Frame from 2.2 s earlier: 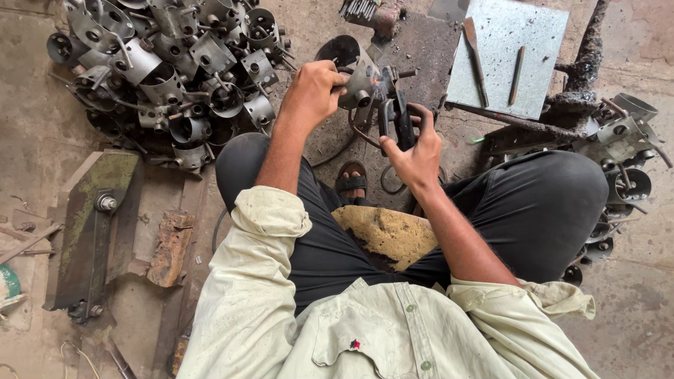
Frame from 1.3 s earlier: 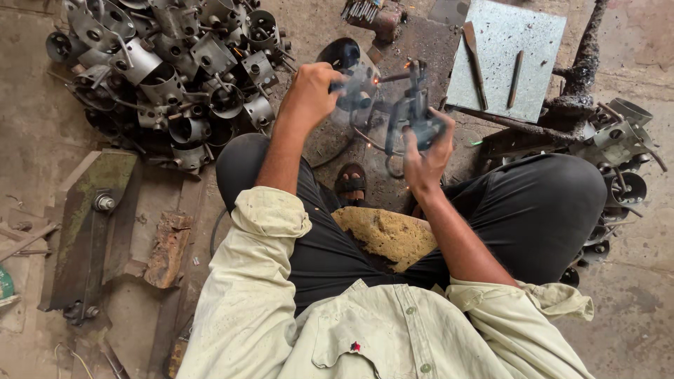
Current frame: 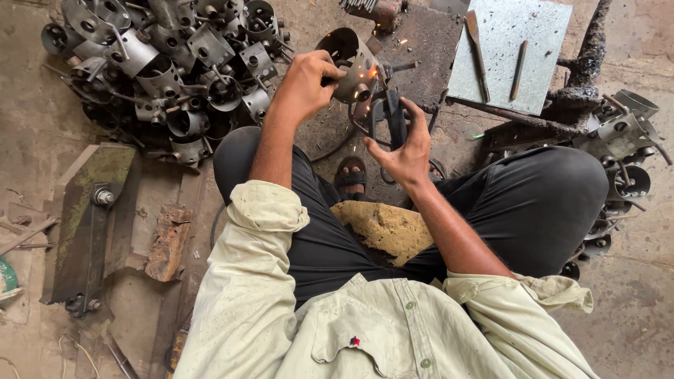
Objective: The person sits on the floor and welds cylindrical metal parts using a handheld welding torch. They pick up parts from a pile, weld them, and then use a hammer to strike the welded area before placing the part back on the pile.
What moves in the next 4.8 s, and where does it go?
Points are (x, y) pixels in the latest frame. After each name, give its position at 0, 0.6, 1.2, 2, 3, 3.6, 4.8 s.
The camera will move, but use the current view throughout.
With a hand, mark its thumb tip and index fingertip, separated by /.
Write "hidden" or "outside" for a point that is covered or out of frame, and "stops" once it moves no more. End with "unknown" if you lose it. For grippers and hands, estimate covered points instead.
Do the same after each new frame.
perforated steel cylinder with rods: (350, 63) (348, 63) (350, 61) (351, 61) (348, 62) (352, 60) outside
black welding electrode holder: (392, 109) (394, 111) (396, 111) (393, 110) (407, 109) (483, 85) (585, 219)
left hand: (334, 87)/(345, 72) (322, 85)/(337, 70) (334, 85)/(344, 71) (334, 84)/(343, 69) (333, 84)/(341, 73) (341, 84)/(345, 65) (238, 35)/outside
right hand: (367, 139)/(402, 99) (368, 139)/(404, 97) (370, 138)/(409, 97) (368, 139)/(404, 99) (375, 137)/(416, 99) (467, 99)/(496, 79) (616, 224)/(584, 229)

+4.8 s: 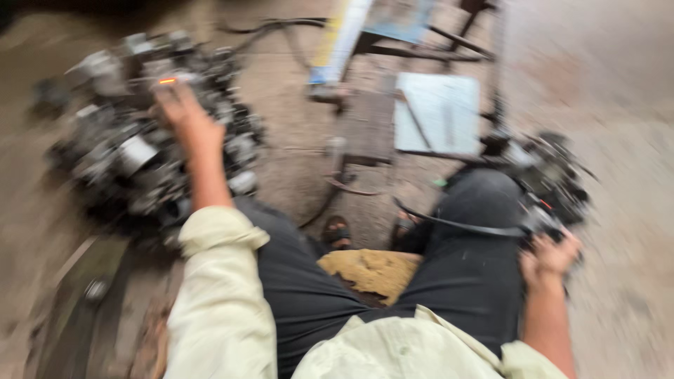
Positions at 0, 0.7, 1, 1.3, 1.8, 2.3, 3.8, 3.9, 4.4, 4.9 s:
perforated steel cylinder with rods: hidden hidden hidden hidden (562, 247) (573, 122) (322, 106) (322, 105) (321, 104) (349, 130)
black welding electrode holder: (543, 225) (535, 240) (500, 250) (500, 250) (500, 250) hidden hidden hidden hidden hidden
flat steel chipping chisel: (415, 119) (415, 119) (415, 119) (415, 119) (415, 119) (415, 119) (429, 83) (418, 84) (369, 113) (419, 86)
left hand: (214, 122)/(178, 90) (313, 112)/(316, 85) (313, 113)/(316, 90) (308, 84)/(311, 63) (322, 97)/(328, 78) (390, 132)/(386, 89) (323, 122)/(304, 77) (321, 124)/(303, 80) (323, 124)/(303, 80) (322, 127)/(337, 106)
right hand: (571, 224)/(546, 235) (545, 241)/(516, 238) (530, 251)/(504, 249) (519, 253)/(524, 254) (574, 247)/(566, 248) (563, 164)/(544, 168) (435, 79)/(436, 78) (426, 76)/(427, 76) (365, 111)/(364, 107) (430, 72)/(430, 76)

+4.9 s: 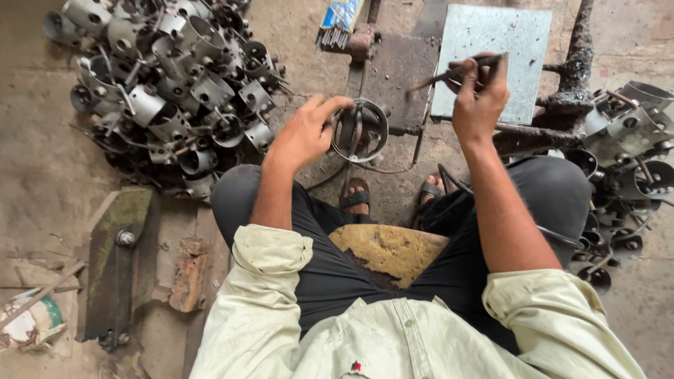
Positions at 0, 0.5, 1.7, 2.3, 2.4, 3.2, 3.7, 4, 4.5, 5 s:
perforated steel cylinder with rods: (359, 130) (352, 117) (324, 92) (321, 93) (321, 94) (317, 90) (320, 92) (319, 97) (324, 96) (324, 94)
flat steel chipping chisel: (453, 74) (443, 77) (408, 104) (393, 90) (372, 100) (395, 80) (368, 105) (370, 106) (415, 68) (398, 80)
left hand: (328, 124)/(347, 98) (328, 145)/(327, 133) (316, 115)/(320, 100) (314, 118)/(319, 101) (313, 119)/(322, 101) (315, 117)/(323, 102) (316, 116)/(323, 96) (313, 116)/(322, 97) (318, 120)/(323, 101) (324, 121)/(324, 102)
right hand: (470, 60)/(470, 61) (440, 73)/(449, 71) (398, 103)/(408, 92) (384, 94)/(389, 86) (361, 106)/(363, 99) (391, 86)/(391, 80) (362, 107)/(358, 99) (366, 108)/(363, 98) (412, 66)/(403, 51) (533, 97)/(530, 90)

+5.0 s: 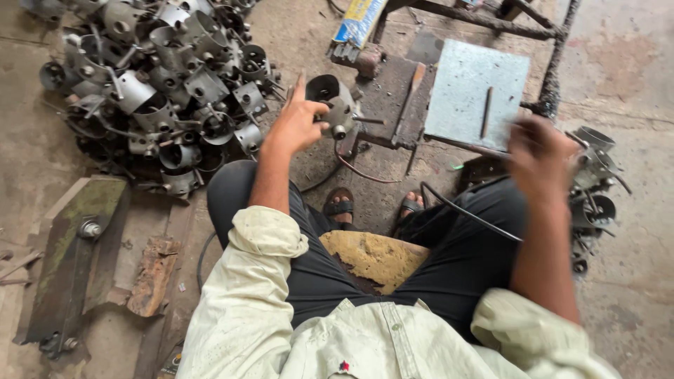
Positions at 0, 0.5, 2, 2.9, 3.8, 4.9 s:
black welding electrode holder: hidden hidden (382, 147) (377, 142) (378, 144) (443, 129)
left hand: (326, 128)/(329, 110) (326, 127)/(322, 115) (336, 130)/(318, 75) (343, 133)/(319, 73) (341, 130)/(317, 71) (338, 131)/(317, 62)
right hand: (516, 132)/(514, 126) (541, 258)/(511, 260) (361, 177)/(389, 137) (357, 169)/(387, 133) (355, 171)/(384, 137) (428, 154)/(456, 123)

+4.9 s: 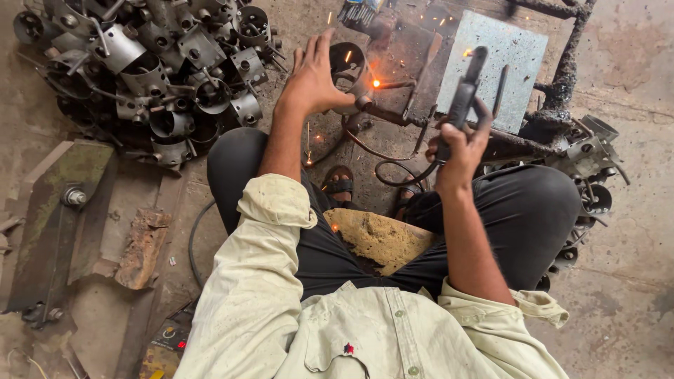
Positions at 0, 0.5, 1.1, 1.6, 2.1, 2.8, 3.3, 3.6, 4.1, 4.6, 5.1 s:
perforated steel cylinder with rods: (349, 72) (354, 70) (397, 78) stops
black welding electrode holder: (460, 102) (482, 107) (521, 124) (527, 124) (532, 106) (556, 126) (454, 130) (456, 131) (450, 129) (439, 126) (443, 125)
long thin welding electrode: hidden hidden hidden hidden (287, 52) (342, 181) (302, 136) (282, 140) (351, 102) (334, 101) (356, 70)
left hand: (347, 102)/(328, 26) (342, 98)/(335, 32) (394, 111)/(378, 35) (329, 23)/(324, 16) (220, 114)/(212, 102) (409, 170)/(427, 157) (382, 99)/(378, 88) (361, 99)/(350, 90) (404, 110)/(426, 95) (408, 104)/(420, 90) (355, 74)/(373, 53)
right hand: (445, 128)/(473, 97) (483, 127)/(488, 100) (518, 132)/(506, 118) (507, 127)/(514, 119) (524, 113)/(541, 111) (528, 121)/(538, 121) (425, 148)/(439, 143) (427, 144)/(434, 142) (428, 146)/(430, 135) (415, 145)/(424, 138) (412, 145)/(423, 133)

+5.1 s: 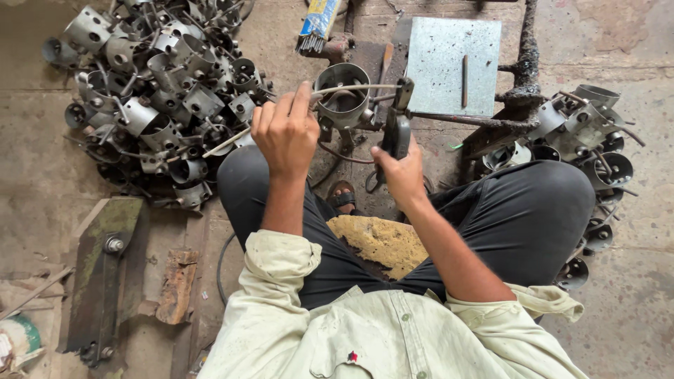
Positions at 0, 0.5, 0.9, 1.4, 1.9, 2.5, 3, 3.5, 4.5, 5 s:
perforated steel cylinder with rods: (342, 94) (342, 94) (355, 111) (319, 105) (313, 99) (312, 101) (307, 106) (310, 105) (305, 109) (305, 109)
black welding electrode holder: (397, 126) (619, 158) (623, 159) (595, 148) (588, 136) (573, 141) (588, 136) (548, 142) (437, 214) (441, 214)
long thin welding electrode: (300, 99) (640, 56) (629, 60) (595, 68) (579, 79) (566, 74) (573, 75) (542, 84) (376, 139) (381, 136)
left hand: (297, 103)/(305, 82) (308, 99)/(330, 92) (326, 124)/(329, 124) (319, 98)/(310, 95) (316, 119)/(328, 101) (299, 121)/(306, 106) (293, 121)/(301, 109) (299, 120)/(304, 112) stops
right hand: (372, 150)/(384, 138) (587, 151)/(607, 146) (564, 158)/(641, 156) (530, 162)/(617, 152) (523, 159)/(613, 143) (521, 157)/(611, 144) (528, 156)/(612, 141) (503, 164)/(583, 130) (412, 235)/(457, 185) (409, 238)/(459, 189)

